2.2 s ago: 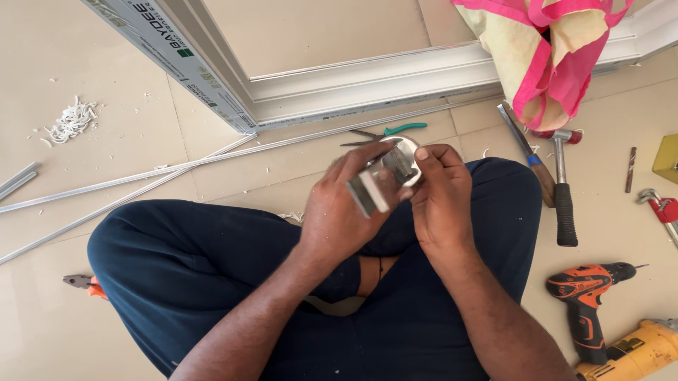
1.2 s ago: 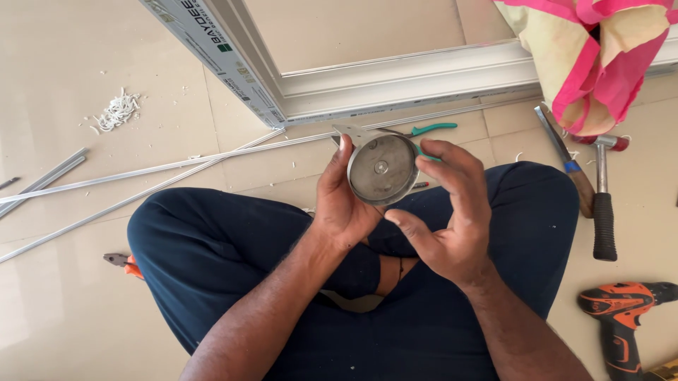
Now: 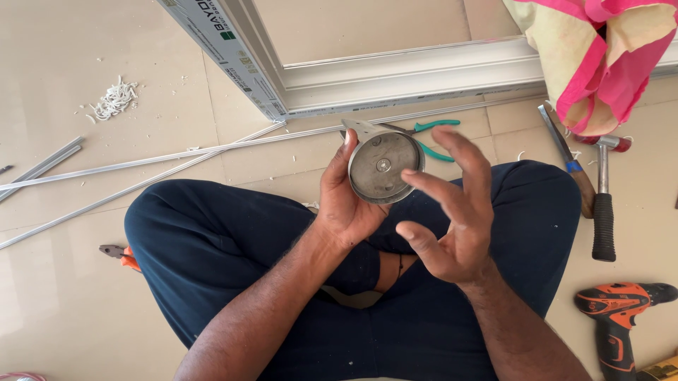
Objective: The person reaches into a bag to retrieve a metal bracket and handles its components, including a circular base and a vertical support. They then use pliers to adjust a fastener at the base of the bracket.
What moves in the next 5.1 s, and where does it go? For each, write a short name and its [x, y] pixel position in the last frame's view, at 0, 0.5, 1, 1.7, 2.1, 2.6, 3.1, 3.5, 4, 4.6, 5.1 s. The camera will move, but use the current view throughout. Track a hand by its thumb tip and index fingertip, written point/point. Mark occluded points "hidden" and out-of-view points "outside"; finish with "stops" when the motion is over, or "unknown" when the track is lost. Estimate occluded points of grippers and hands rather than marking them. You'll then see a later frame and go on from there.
steel bracket with round base: [382, 163] [383, 163] [384, 165] [388, 168] [389, 169] [388, 168] [386, 168] [387, 167] [387, 167] [374, 148] [375, 141]
left hand: [343, 133]/[397, 138] [343, 134]/[397, 136] [347, 135]/[398, 139] [352, 138]/[399, 139] [352, 138]/[402, 139] [351, 137]/[405, 143] [350, 139]/[402, 141] [352, 139]/[402, 143] [351, 138]/[403, 141] [346, 127]/[377, 128] [394, 139]/[362, 120]
right hand: [399, 228]/[405, 174] [409, 237]/[405, 188] [393, 223]/[425, 165] [388, 211]/[428, 161] [390, 212]/[432, 161] [389, 210]/[432, 157] [388, 213]/[435, 155] [389, 211]/[434, 155] [387, 211]/[433, 153] [401, 201]/[445, 136] [410, 184]/[441, 126]

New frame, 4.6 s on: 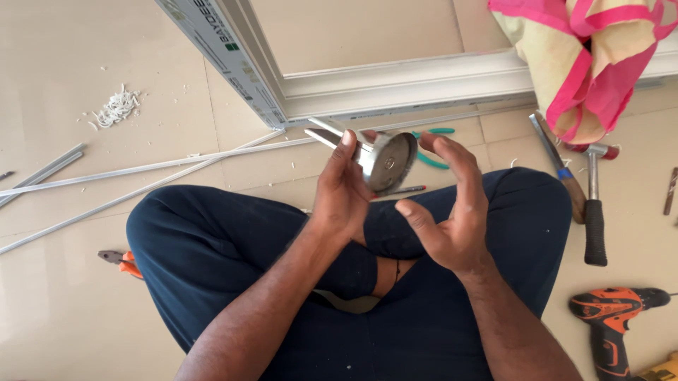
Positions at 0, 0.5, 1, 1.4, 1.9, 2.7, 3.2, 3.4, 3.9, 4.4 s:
steel bracket with round base: [371, 156] [372, 149] [400, 170] [417, 159] [405, 165] [396, 175] [390, 175] [393, 177] [399, 176] [402, 181]
left hand: [343, 135]/[373, 136] [390, 146]/[359, 128] [429, 179]/[393, 162] [418, 166]/[405, 132] [417, 163]/[405, 137] [414, 186]/[398, 158] [402, 172]/[390, 147] [395, 174]/[384, 148] [402, 189]/[397, 163] [406, 190]/[399, 167]
right hand: [397, 205]/[438, 143] [405, 189]/[434, 134] [409, 179]/[415, 162] [412, 180]/[410, 165] [404, 190]/[399, 167] [383, 195]/[394, 163] [392, 192]/[407, 161] [393, 194]/[410, 163] [398, 188]/[419, 162] [398, 191]/[419, 162]

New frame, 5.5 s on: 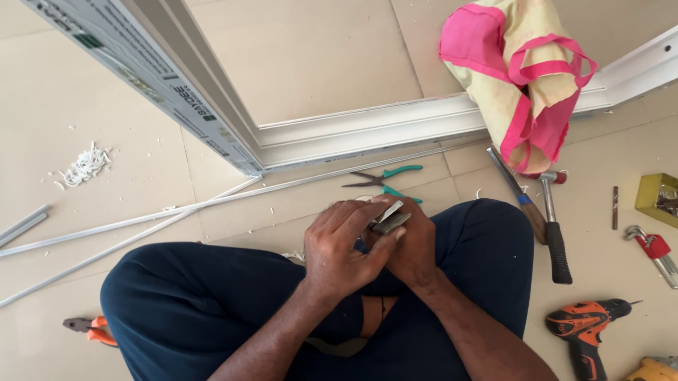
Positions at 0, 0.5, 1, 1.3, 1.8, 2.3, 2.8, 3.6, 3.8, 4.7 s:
steel bracket with round base: [389, 220] [387, 222] [386, 222] [380, 219] [373, 218] [367, 214] [367, 216] [378, 211] [386, 202] [408, 191]
left hand: [400, 229]/[386, 204] [397, 230]/[383, 207] [398, 232]/[382, 212] [397, 227]/[375, 191] [393, 225]/[369, 188] [383, 218]/[364, 184] [382, 218]/[367, 188] [384, 216]/[366, 186] [336, 189]/[325, 164] [375, 208]/[362, 202]
right hand: [361, 225]/[377, 199] [362, 228]/[374, 200] [360, 230]/[374, 200] [357, 227]/[373, 206] [351, 231]/[368, 211] [345, 231]/[370, 191] [347, 228]/[367, 201] [364, 219]/[381, 193] [390, 204]/[400, 183] [422, 190]/[426, 175]

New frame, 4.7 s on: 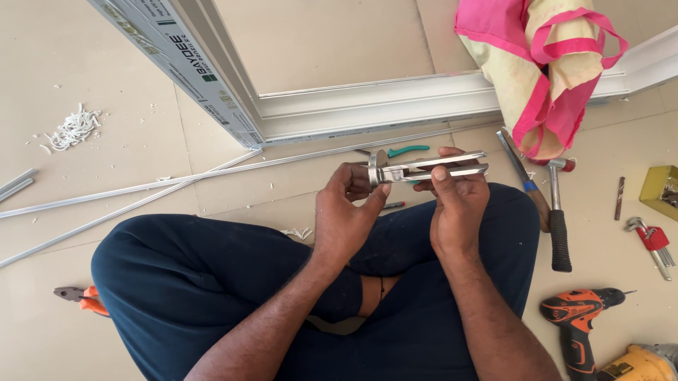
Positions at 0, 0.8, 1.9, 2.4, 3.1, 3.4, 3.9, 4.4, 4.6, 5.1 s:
steel bracket with round base: [422, 169] [428, 166] [541, 154] [621, 147] [604, 150] [601, 153] [602, 155] [631, 145] [628, 146] [613, 143]
pink and cream cloth bag: [537, 61] [537, 61] [537, 61] [537, 61] [571, 63] [597, 64] [564, 39] stops
left hand: [387, 186]/[373, 179] [387, 186]/[380, 182] [390, 185]/[382, 164] [497, 140]/[484, 112] outside outside [550, 107]/[579, 76] [490, 161]/[496, 133] [431, 185]/[429, 170] [443, 188]/[434, 177]
right hand: [438, 169]/[441, 153] [451, 161]/[445, 145] [583, 165]/[568, 158] [650, 171]/[639, 171] [630, 175]/[615, 171] [624, 176]/[614, 173] [625, 179]/[612, 178] [651, 171]/[637, 165] [653, 166]/[632, 160] [644, 163]/[622, 158]

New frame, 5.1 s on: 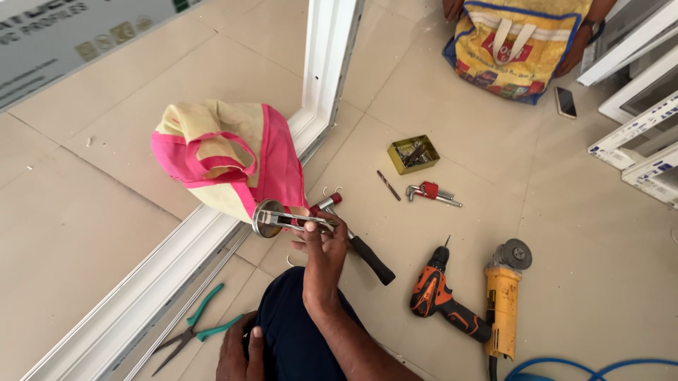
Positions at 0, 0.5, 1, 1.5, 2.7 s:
steel bracket with round base: [290, 220] [284, 226] [284, 227] stops

